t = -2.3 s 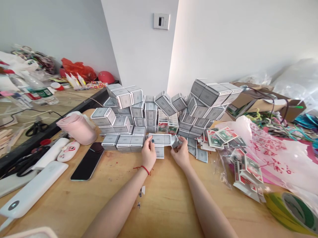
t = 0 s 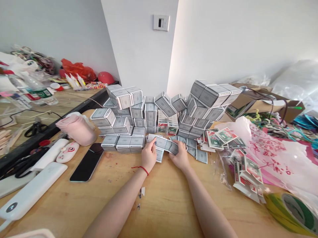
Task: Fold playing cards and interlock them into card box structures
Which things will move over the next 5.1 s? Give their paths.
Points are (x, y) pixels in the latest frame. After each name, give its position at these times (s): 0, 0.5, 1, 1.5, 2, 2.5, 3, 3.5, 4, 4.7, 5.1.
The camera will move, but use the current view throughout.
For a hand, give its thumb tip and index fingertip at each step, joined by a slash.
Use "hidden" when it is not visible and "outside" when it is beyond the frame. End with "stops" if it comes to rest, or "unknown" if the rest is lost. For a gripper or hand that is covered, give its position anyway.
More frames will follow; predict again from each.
interlocked playing card assembly: (160, 145) (160, 146) (160, 146) (161, 147) (163, 150) (163, 146) (165, 145) (164, 144) (163, 140) (161, 139) (158, 136)
folded gray-backed playing card: (173, 148) (174, 149) (174, 150) (175, 151) (173, 152) (173, 148) (175, 147) (174, 148) (177, 140) (172, 135) (170, 131)
left hand: (154, 145)/(157, 138) (154, 145)/(158, 139) (154, 145)/(158, 140) (155, 145)/(158, 140) (158, 147)/(162, 142) (162, 149)/(161, 138) (159, 150)/(162, 141) (161, 147)/(162, 144) (159, 144)/(160, 144) (163, 148)/(160, 144) (159, 145)/(157, 144)
right hand: (173, 154)/(172, 142) (173, 155)/(173, 144) (173, 156)/(172, 144) (174, 156)/(172, 145) (172, 157)/(170, 145) (172, 153)/(173, 140) (172, 152)/(174, 138) (173, 152)/(175, 138) (179, 144)/(176, 140) (165, 155)/(161, 148) (171, 149)/(166, 147)

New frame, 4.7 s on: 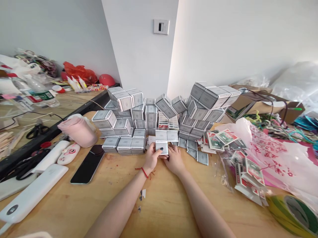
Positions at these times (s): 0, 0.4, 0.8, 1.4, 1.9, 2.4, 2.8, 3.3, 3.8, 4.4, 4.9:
interlocked playing card assembly: (161, 141) (158, 137) (155, 137) (151, 135) (153, 135) (160, 138) (157, 140) (154, 145) (155, 147) stops
folded gray-backed playing card: (172, 136) (171, 132) (163, 129) (159, 125) (160, 125) (170, 129) (165, 130) (160, 136) (162, 138) (164, 140) (165, 141)
gray-backed spade playing card: hidden (174, 142) (174, 146) (167, 152) (166, 152) (166, 156) (165, 158) (162, 164) stops
left hand: (163, 150)/(161, 146) (160, 147)/(158, 145) (161, 147)/(158, 140) (155, 144)/(154, 138) (156, 144)/(157, 141) (162, 147)/(164, 144) (152, 141)/(161, 138) (148, 139)/(150, 133) (149, 139)/(153, 137) (150, 139)/(157, 139) (153, 140)/(159, 139)
right hand: (166, 157)/(162, 149) (172, 151)/(167, 148) (177, 146)/(178, 148) (167, 154)/(169, 151) (165, 156)/(165, 152) (165, 155)/(163, 153) (164, 158)/(164, 156) (162, 164)/(159, 163) (161, 166)/(158, 162) (159, 168)/(158, 161) (159, 164)/(158, 161)

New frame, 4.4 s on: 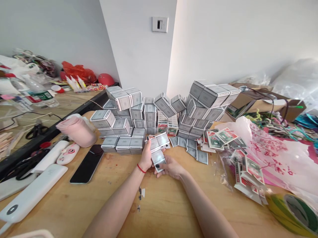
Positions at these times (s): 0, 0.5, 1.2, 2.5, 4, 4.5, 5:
interlocked playing card assembly: (156, 147) (156, 148) (156, 148) (156, 149) (156, 148) (156, 148) (163, 141)
folded gray-backed playing card: (163, 139) (164, 140) (164, 140) (165, 141) (162, 138) (164, 138) (174, 133)
gray-backed spade playing card: (160, 162) (160, 162) (161, 161) (161, 161) (159, 159) (160, 160) (166, 147)
left hand: (149, 139)/(156, 138) (152, 139)/(158, 138) (146, 139)/(155, 138) (148, 139)/(160, 140) (152, 140)/(154, 136) (154, 140)/(155, 138) (165, 151)/(168, 145)
right hand: (158, 168)/(157, 161) (158, 164)/(157, 161) (159, 157)/(158, 159) (160, 158)/(158, 159) (159, 166)/(158, 165) (158, 166)/(159, 164) (164, 153)/(164, 152)

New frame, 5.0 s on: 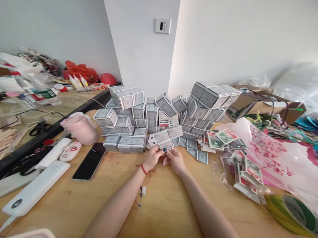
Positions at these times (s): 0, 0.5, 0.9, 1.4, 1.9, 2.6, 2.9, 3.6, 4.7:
interlocked playing card assembly: (164, 140) (164, 163) (165, 158) (162, 163) (161, 163) (154, 167) (152, 166) (155, 160) (168, 139)
folded gray-backed playing card: (175, 132) (177, 172) (175, 171) (175, 174) (176, 174) (162, 186) (159, 186) (158, 179) (162, 148)
gray-backed spade playing card: (167, 146) (167, 152) (168, 148) (166, 153) hidden hidden hidden hidden hidden
left hand: (166, 150)/(169, 144) (167, 153)/(170, 153) (162, 146)/(164, 141) (165, 151)/(165, 147) (162, 150)/(163, 151) (161, 153)/(163, 152) (161, 153)/(162, 152) (162, 148)/(166, 148) (161, 144)/(163, 142)
right hand: (165, 152)/(165, 151) (172, 150)/(169, 147) (172, 149)/(170, 146) (169, 151)/(171, 151) (169, 149)/(169, 151) (166, 155)/(165, 159) (164, 157)/(163, 160) (166, 154)/(164, 157) (176, 145)/(176, 143)

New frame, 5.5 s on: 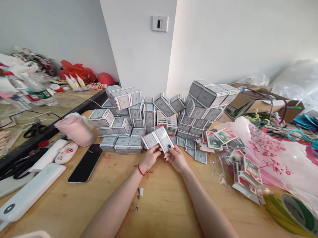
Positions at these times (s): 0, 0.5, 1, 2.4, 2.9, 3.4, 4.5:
interlocked playing card assembly: (163, 139) (161, 138) (163, 138) (160, 134) (165, 141) (163, 143) (157, 143)
folded gray-backed playing card: (150, 141) (148, 139) (152, 135) (148, 128) (162, 128) (165, 132) (160, 130)
gray-backed spade playing card: hidden hidden hidden (170, 143) hidden hidden (177, 143)
left hand: (163, 152)/(163, 151) (164, 148)/(164, 150) (165, 152)/(163, 155) (158, 146)/(159, 153) (157, 145)/(156, 151) (155, 142)/(155, 145) (152, 141)/(153, 142)
right hand: (169, 148)/(170, 148) (166, 149)/(165, 151) (168, 146)/(168, 154) (169, 147)/(167, 152) (165, 152)/(167, 146) (171, 151)/(174, 140) (178, 145)/(178, 145)

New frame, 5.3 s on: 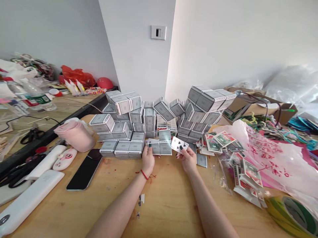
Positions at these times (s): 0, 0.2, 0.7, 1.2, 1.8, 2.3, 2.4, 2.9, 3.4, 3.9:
interlocked playing card assembly: (160, 148) (162, 148) (161, 149) (163, 153) (156, 162) (156, 164) (156, 165) (158, 167) (160, 168) (161, 169)
folded gray-backed playing card: (165, 136) (166, 136) (165, 137) (166, 140) (162, 149) (162, 150) (162, 151) (164, 153) stops
gray-backed spade playing card: (179, 145) (181, 145) (180, 148) (181, 152) (177, 162) (177, 166) (177, 166) (176, 167) stops
left hand: (152, 145)/(154, 145) (152, 145)/(154, 146) (150, 146)/(152, 147) (158, 153)/(156, 149) (152, 161)/(150, 157) (153, 163)/(151, 159) (153, 163)/(151, 159) (157, 165)/(153, 160) (157, 167)/(155, 164) (158, 167)/(155, 164)
right hand: (182, 149)/(181, 149) (183, 148)/(183, 149) (180, 150)/(180, 150) (182, 154)/(183, 155) (180, 165)/(181, 166) (179, 167)/(181, 169) (179, 167)/(181, 169) (178, 169)/(180, 170) stops

